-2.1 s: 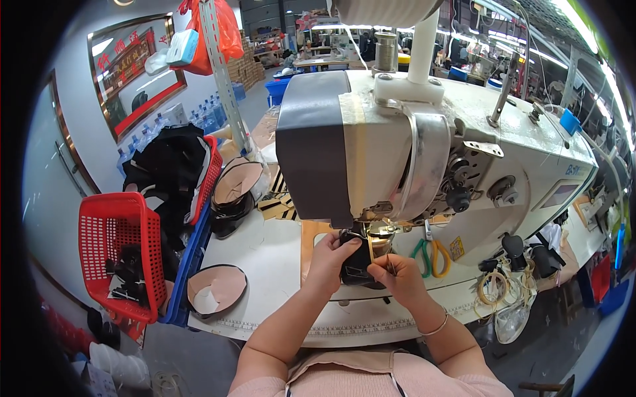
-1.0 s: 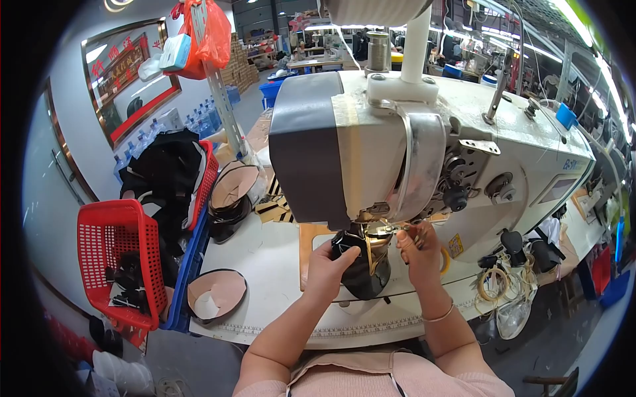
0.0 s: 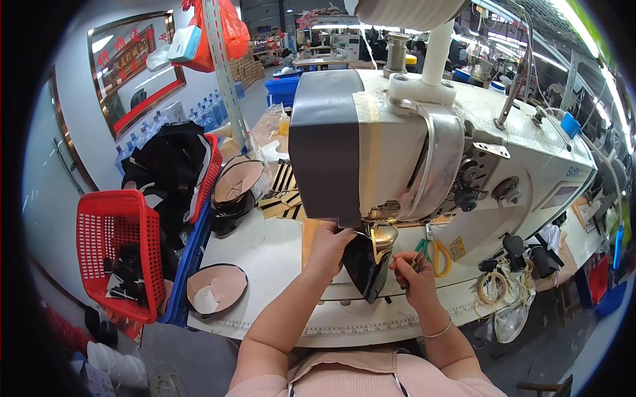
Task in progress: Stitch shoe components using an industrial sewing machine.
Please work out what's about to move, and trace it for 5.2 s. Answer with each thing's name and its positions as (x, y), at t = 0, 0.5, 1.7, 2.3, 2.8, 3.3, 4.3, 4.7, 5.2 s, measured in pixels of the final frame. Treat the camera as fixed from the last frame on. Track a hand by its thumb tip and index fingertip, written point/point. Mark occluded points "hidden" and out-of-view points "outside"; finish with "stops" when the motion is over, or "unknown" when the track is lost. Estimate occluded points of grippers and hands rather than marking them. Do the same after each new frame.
black patent shoe upper: (365, 266) (369, 266) (377, 264) (419, 263) (375, 316) (266, 264) (236, 181) stops
black patent shoe upper: (217, 290) (217, 290) (217, 290) (217, 290) (217, 290) (217, 290) (215, 270) (284, 288) (387, 255)
small metal thread snips: (417, 263) hidden hidden (432, 232) (411, 283) (399, 293) (379, 309) (379, 304) (445, 213)
left hand: (356, 226)/(357, 220) (351, 236)/(352, 237) (375, 266)/(382, 262) (407, 244)/(418, 246) (374, 282)/(385, 288) (245, 248)/(254, 242) (218, 287)/(217, 287) (264, 274)/(269, 276) (358, 258)/(364, 252)
right hand: (401, 260)/(397, 256) (408, 254)/(405, 240) (436, 257)/(437, 245) (432, 239)/(429, 229) (407, 288)/(404, 283) (410, 295)/(407, 291) (374, 314)/(375, 304) (366, 303)/(369, 290) (421, 222)/(424, 216)

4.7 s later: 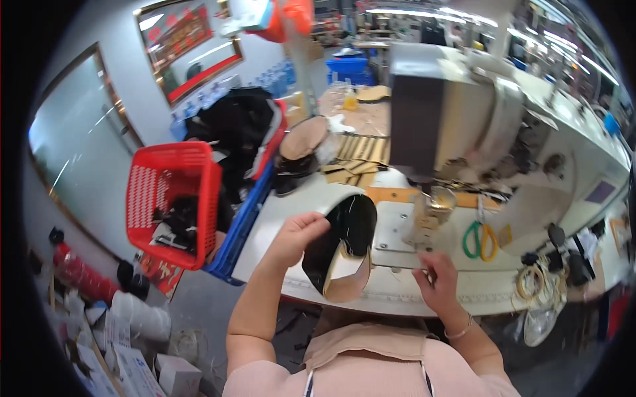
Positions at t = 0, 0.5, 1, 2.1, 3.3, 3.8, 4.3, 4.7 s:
black patent shoe upper: (341, 246) (441, 228) (428, 224) (459, 247) (428, 314) (425, 302) (415, 302) (398, 283)
small metal thread snips: (429, 273) (499, 196) (452, 252) (487, 259) (463, 323) (451, 298) (454, 296) (436, 276)
left hand: (326, 228)/(331, 230) (417, 224)/(422, 221) (429, 229)/(431, 221) (457, 271)/(458, 266) (425, 327)/(406, 320) (424, 320)/(413, 310) (411, 310)/(409, 304) (378, 266)/(382, 255)
right hand: (417, 271)/(422, 258) (476, 201)/(479, 197) (439, 245)/(448, 242) (478, 249)/(473, 257) (445, 333)/(449, 323) (438, 317)/(443, 301) (437, 318)/(438, 303) (414, 285)/(423, 280)

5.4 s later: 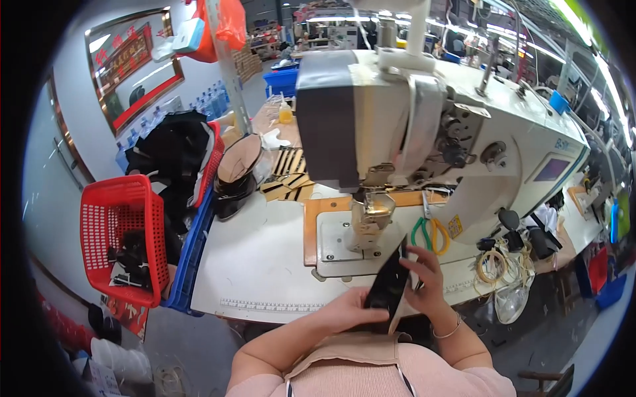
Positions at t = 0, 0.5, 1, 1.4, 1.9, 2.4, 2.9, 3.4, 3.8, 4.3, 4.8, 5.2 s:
black patent shoe upper: (390, 286) (327, 275) (290, 284) (293, 289) (289, 296) (288, 298) (309, 295) (339, 284) (339, 275) (332, 269) (318, 284) (318, 286)
small metal thread snips: (418, 285) (384, 306) (372, 291) (365, 281) (364, 289) (365, 287) (366, 284) (371, 272) (362, 277) (357, 273) (350, 291) (350, 288)
left hand: (387, 310)/(393, 298) (351, 303)/(352, 278) (340, 281)/(335, 273) (348, 292)/(337, 277) (343, 284)/(340, 284) (340, 291)/(338, 288) (342, 292)/(337, 287) (335, 292)/(336, 286) (344, 299)/(341, 297) (327, 293)/(331, 292) (308, 279)/(323, 281) (307, 289)/(315, 292)
right hand: (402, 281)/(403, 257) (361, 302)/(367, 280) (348, 281)/(342, 275) (351, 284)/(347, 280) (349, 289)/(347, 282) (351, 302)/(343, 290) (358, 285)/(359, 280) (352, 280)/(356, 282) (345, 273)/(342, 273) (341, 272)/(347, 281) (333, 301)/(338, 303) (332, 297)/(336, 299)

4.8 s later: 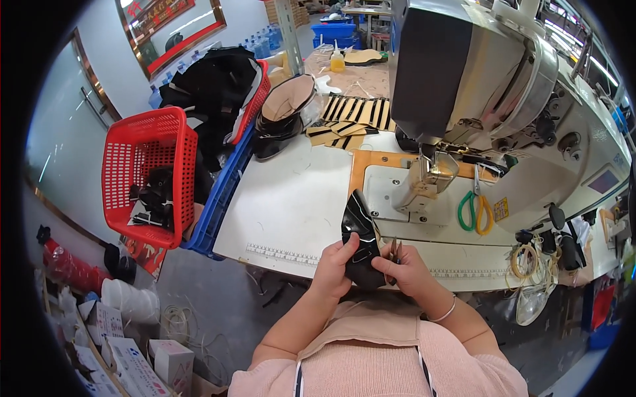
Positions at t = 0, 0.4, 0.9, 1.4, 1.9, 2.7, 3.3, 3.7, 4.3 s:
black patent shoe upper: (361, 241) (360, 243) (362, 243) (360, 257) (351, 240) (346, 242) (376, 236) stops
small metal thread snips: (394, 254) (395, 252) (400, 257) (401, 255) (397, 271) (388, 274) (374, 265) stops
left hand: (351, 234)/(365, 239) (348, 245)/(355, 249) (370, 260)/(369, 252) (350, 259)/(366, 254) (363, 273)/(366, 259) (361, 283)/(359, 269) (351, 275)/(361, 268) (353, 277)/(359, 273) (355, 280)/(359, 276)
right hand: (374, 262)/(378, 266) (374, 258)/(377, 261) (378, 263)/(378, 265) (381, 265)/(380, 265) (377, 277)/(381, 272) (371, 282)/(370, 277) (367, 272)/(367, 271) (369, 269)/(372, 267) (373, 272)/(376, 269)

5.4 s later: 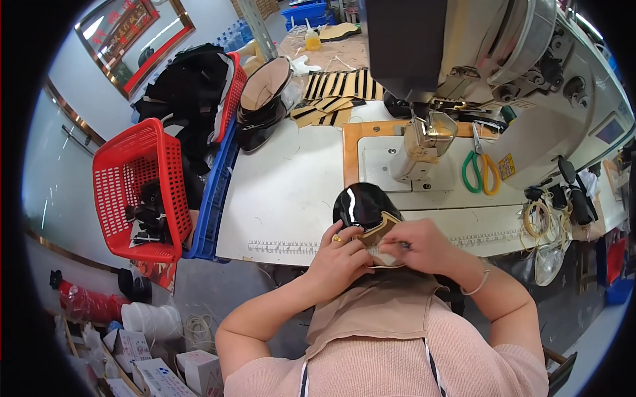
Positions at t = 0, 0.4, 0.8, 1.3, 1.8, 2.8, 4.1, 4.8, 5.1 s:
black patent shoe upper: (368, 220) (360, 230) (368, 236) (370, 224) (383, 214) (444, 185) (425, 153) stops
small metal thread snips: (397, 245) (400, 267) (411, 271) (425, 222) (430, 246) (503, 165) (450, 155) (444, 162) (442, 154)
left hand: (370, 268)/(367, 262) (380, 275)/(373, 261) (379, 280)/(367, 274) (350, 235)/(351, 217) (390, 232)/(395, 222) (414, 169)/(418, 178) (400, 126)/(403, 133) (402, 125)/(402, 127) (400, 117)/(402, 122)
right hand: (388, 252)/(391, 245) (403, 261)/(401, 257) (403, 269)/(407, 264) (400, 229)/(406, 225) (413, 252)/(421, 244) (477, 166)/(478, 152) (443, 142)/(446, 130) (448, 152)/(438, 127) (441, 153)/(441, 127)

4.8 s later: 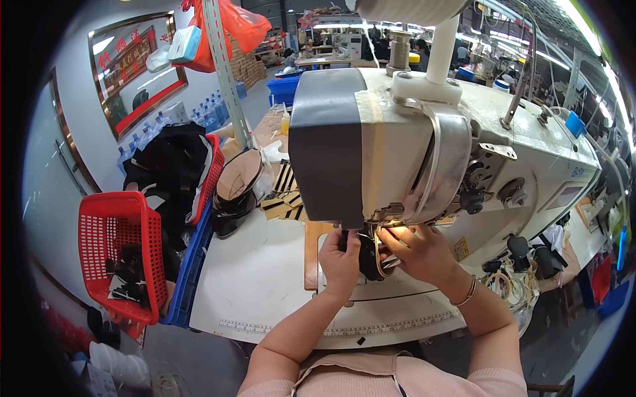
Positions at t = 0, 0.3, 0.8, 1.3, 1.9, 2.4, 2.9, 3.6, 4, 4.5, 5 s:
black patent shoe upper: (372, 255) (371, 253) (370, 249) (377, 251) (362, 253) (363, 251) (361, 250) (362, 252) (366, 265) (365, 265) (371, 275)
small metal thread snips: (390, 261) (389, 254) (419, 246) (423, 239) (394, 281) (396, 280) (395, 268) (396, 267) (398, 278) (395, 275) (406, 263)
left hand: (353, 229)/(354, 230) (353, 221)/(355, 224) (363, 263)/(354, 246) (379, 238)/(376, 233) (357, 249)/(353, 240) (366, 255)/(360, 243) (363, 251)/(357, 232) (356, 232)/(356, 225) (365, 266)/(363, 261) (364, 250)/(361, 245) (370, 278)/(369, 269)
right hand: (395, 251)/(384, 231) (388, 252)/(388, 230) (405, 239)/(412, 226) (411, 229)/(413, 221) (378, 275)/(384, 276) (377, 273)/(383, 273) (375, 263)/(378, 263) (377, 262)/(382, 258) (378, 275)/(381, 273) (379, 269)/(384, 267) (394, 273)/(394, 266)

